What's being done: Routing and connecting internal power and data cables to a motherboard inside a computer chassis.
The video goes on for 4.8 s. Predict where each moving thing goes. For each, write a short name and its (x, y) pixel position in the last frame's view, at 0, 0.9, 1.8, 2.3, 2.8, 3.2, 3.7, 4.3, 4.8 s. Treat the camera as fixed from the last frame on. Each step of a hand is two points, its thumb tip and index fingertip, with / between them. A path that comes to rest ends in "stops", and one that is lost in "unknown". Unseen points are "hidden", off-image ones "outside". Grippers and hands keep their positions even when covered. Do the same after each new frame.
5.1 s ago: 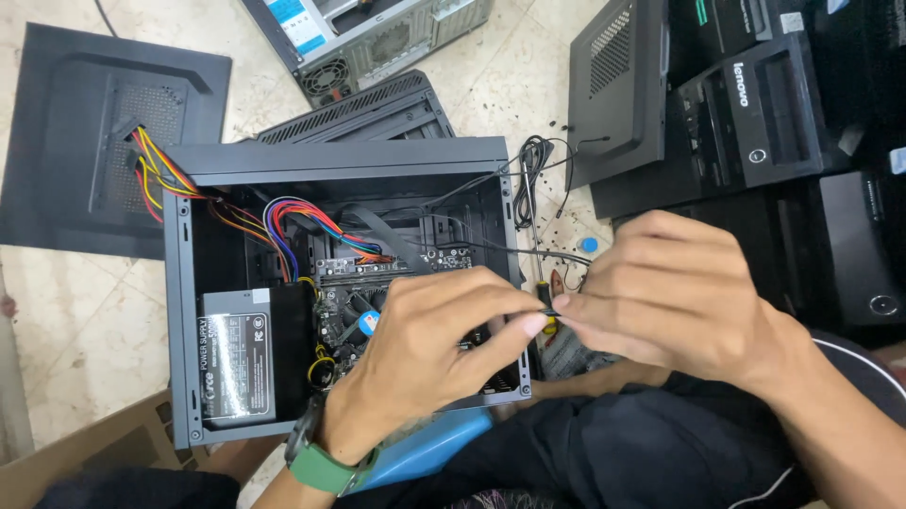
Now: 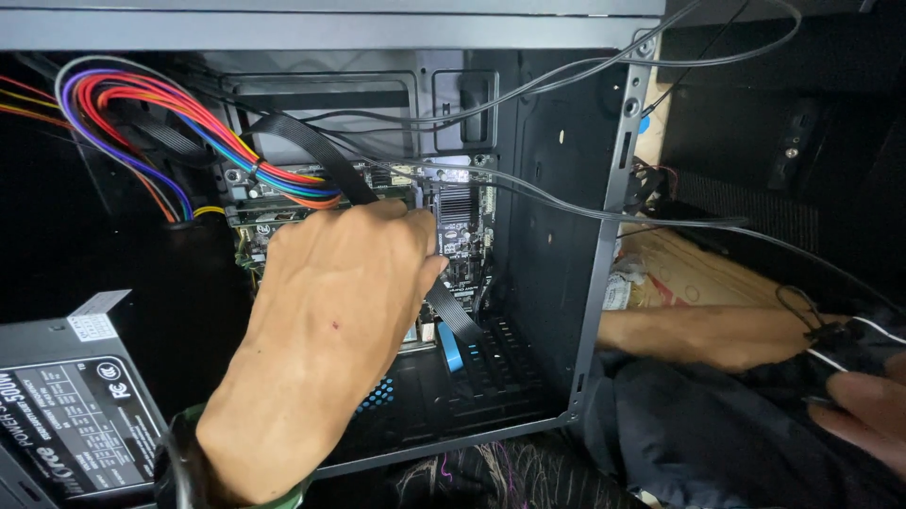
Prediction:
thin black front-panel cable: (679, 223) (679, 223) (679, 221) (674, 215) (664, 209) (673, 214) (662, 207) (678, 201) (691, 194)
left hand: (420, 263)/(407, 263) (421, 263)/(406, 264) (420, 264)/(405, 262) (423, 256)/(405, 257) outside/(723, 439) (693, 483)/(658, 470) (654, 464)/(638, 478) (663, 454)/(636, 449) (648, 447)/(627, 452)
right hand: (847, 376)/(827, 404) (839, 364)/(802, 409) (847, 361)/(836, 387) (826, 370)/(811, 362) (777, 429)/(783, 407) (717, 467)/(713, 444) (715, 489)/(687, 454) (701, 463)/(688, 450) (671, 453)/(674, 437)

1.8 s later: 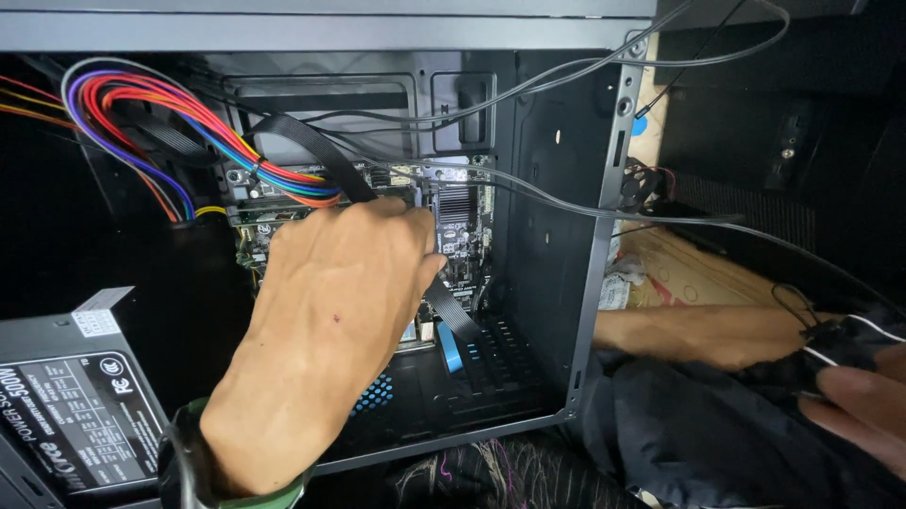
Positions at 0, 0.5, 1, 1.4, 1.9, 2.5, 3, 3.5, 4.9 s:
thin black front-panel cable: (679, 222) (674, 216) (663, 209) (668, 212) (657, 206) (672, 200) (684, 192) stops
left hand: (420, 263)/(405, 261) (423, 255)/(405, 256) outside/(713, 429) (685, 474)/(652, 462) (648, 456)/(632, 470) (656, 446)/(630, 441) (642, 440)/(621, 445) (644, 447)/(620, 447) (649, 457)/(639, 445)
right hand: (848, 361)/(839, 387) (829, 370)/(814, 362) (777, 427)/(782, 405) (714, 463)/(710, 440) (712, 485)/(685, 450) (698, 459)/(685, 446) (668, 449)/(671, 433) (677, 434)/(664, 402) (667, 457)/(673, 433)

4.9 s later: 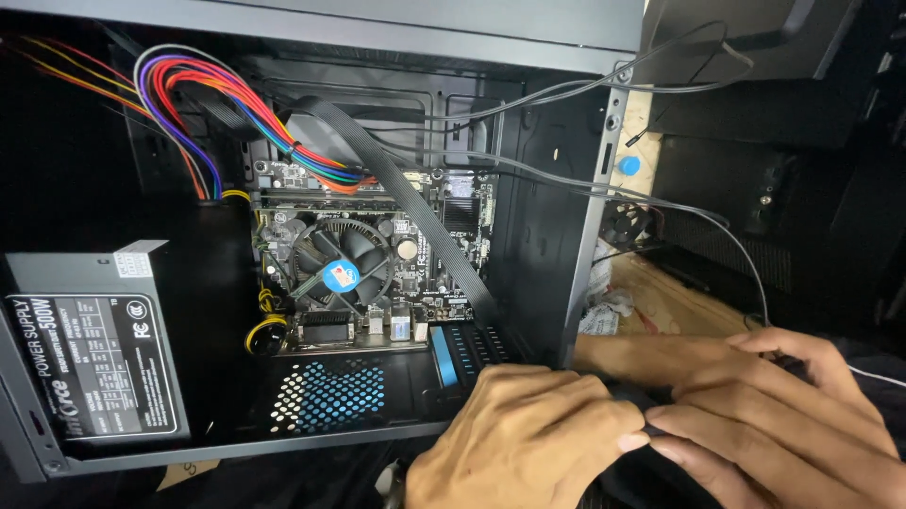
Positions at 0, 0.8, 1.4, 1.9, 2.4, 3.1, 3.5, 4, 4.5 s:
thin black front-panel cable: (672, 206) (711, 215) (685, 218) (673, 224) (681, 229) (680, 221) (686, 225) (682, 224) (688, 229)
left hand: (637, 437)/(628, 427) (616, 424)/(614, 409) (626, 432)/(615, 428) (635, 437)/(622, 418) (629, 424)/(631, 416) (636, 431)/(633, 429) (631, 437)/(632, 422) (626, 444)/(621, 431) (619, 450)/(617, 440)
right hand: (651, 450)/(658, 428) (661, 428)/(666, 404) (644, 442)/(645, 422) (640, 438)/(645, 428) (646, 451)/(646, 426) (655, 447)/(654, 428) (658, 446)/(657, 438) (648, 449)/(655, 439) (661, 433)/(654, 435)

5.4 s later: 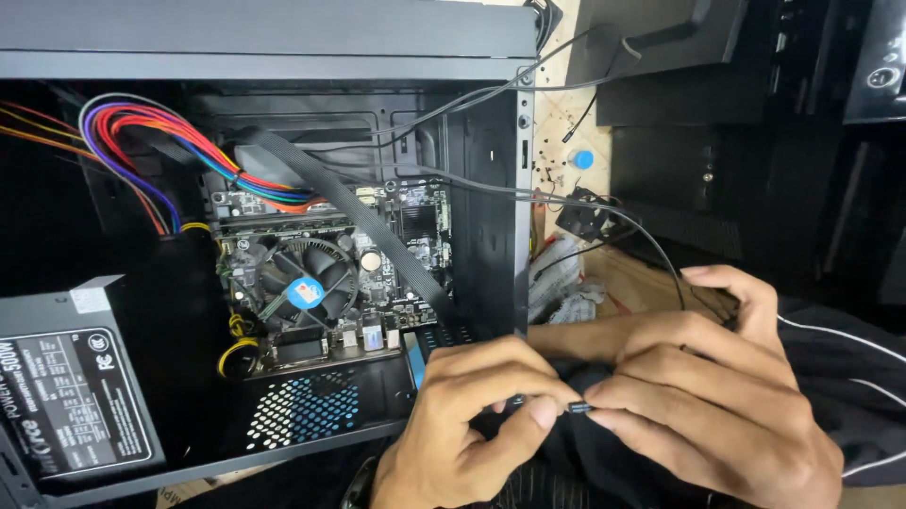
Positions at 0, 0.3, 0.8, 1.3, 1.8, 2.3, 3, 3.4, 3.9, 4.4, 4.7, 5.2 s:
thin black front-panel cable: (623, 215) (627, 218) (602, 213) (522, 172) (500, 105) (441, 153) (473, 162) (514, 139) (602, 120) (619, 155) stops
flat black ribbon cable: (372, 223) (372, 223) (372, 223) (325, 213) (341, 231) (331, 219) (324, 218) (344, 221) (361, 221) (359, 251) (352, 256) (347, 258)
left hand: (555, 407)/(567, 404) (560, 421)/(572, 405) (559, 410)/(560, 406) (416, 325)/(385, 296) (418, 315)/(401, 318) (386, 308)/(410, 294) (386, 313)/(428, 289) (439, 331)/(402, 301) (487, 361)/(437, 352) (477, 363)/(443, 368) (472, 368)/(441, 373) (471, 368)/(437, 371)
right hand: (595, 429)/(596, 408) (591, 422)/(595, 401) (580, 426)/(582, 400) (477, 322)/(473, 294) (435, 234)/(441, 230) (410, 312)/(398, 306) (452, 315)/(443, 321) (459, 279)/(449, 271) (487, 218)/(495, 221) (495, 210)/(496, 228) (498, 212)/(494, 231) (490, 209)/(490, 228)

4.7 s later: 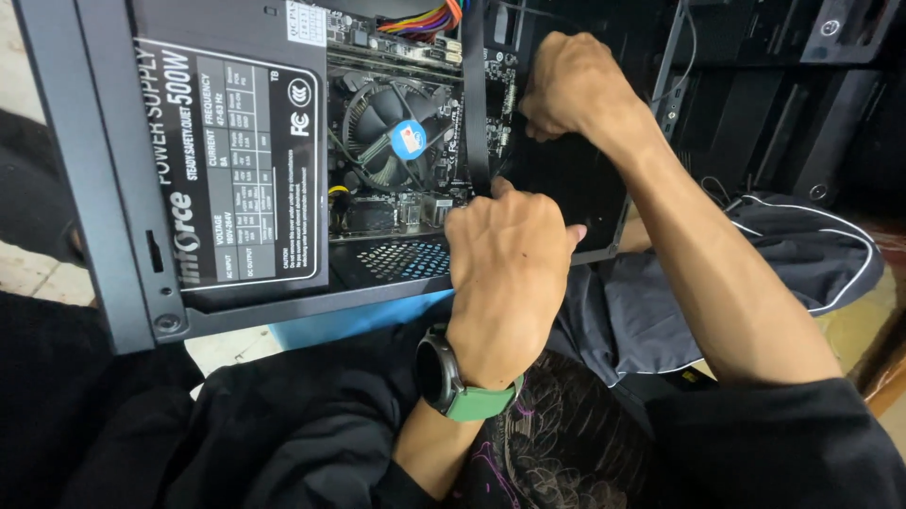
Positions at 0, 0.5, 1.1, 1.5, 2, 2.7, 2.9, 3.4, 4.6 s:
thin black front-panel cable: (691, 57) (682, 57) (652, 70) (623, 28) (623, 28) (623, 28) (623, 28) (623, 28) hidden
thin black front-panel cable: hidden hidden hidden hidden hidden (780, 11) (804, 0) (787, 23) outside
flat black ribbon cable: (476, 99) (472, 100) (476, 101) (484, 56) (567, 17) outside stops
left hand: (575, 231)/(538, 241) (574, 232)/(534, 238) (566, 232)/(531, 223) (550, 212)/(506, 223) (580, 188)/(541, 158) (740, 197)/(732, 161) (734, 219)/(729, 194) (721, 210)/(714, 198) (673, 208)/(661, 209)
right hand: (549, 109)/(547, 127) (537, 108)/(539, 126) (533, 123)/(543, 116) (606, 127)/(574, 79) (697, 108)/(721, 44) (751, 100)/(747, 55) (744, 108)/(750, 62) (776, 109)/(767, 68) outside

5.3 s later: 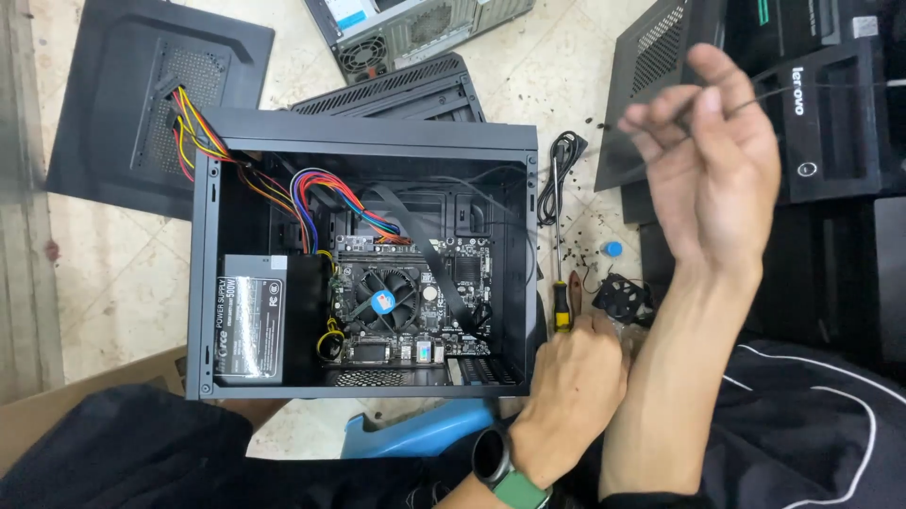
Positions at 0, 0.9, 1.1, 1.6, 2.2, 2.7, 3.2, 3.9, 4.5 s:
thin black front-panel cable: (623, 134) (532, 283) (528, 273) (582, 291) (598, 265) (600, 257) (618, 249) (585, 265) (620, 277)
left hand: (613, 354)/(596, 352) (560, 303)/(557, 279) (543, 292)/(547, 285) (596, 317)/(597, 292) (614, 327)/(611, 278) (579, 303)/(592, 278) (601, 335)/(630, 310) (586, 319)/(603, 294) (596, 316)/(613, 285)
right hand: (705, 96)/(694, 55) (547, 324)/(551, 342) (556, 327)/(540, 274) (613, 303)/(621, 268) (630, 293)/(667, 253) (625, 301)/(654, 267) (660, 296)/(679, 267) (687, 261)/(695, 213) (609, 298)/(605, 260)

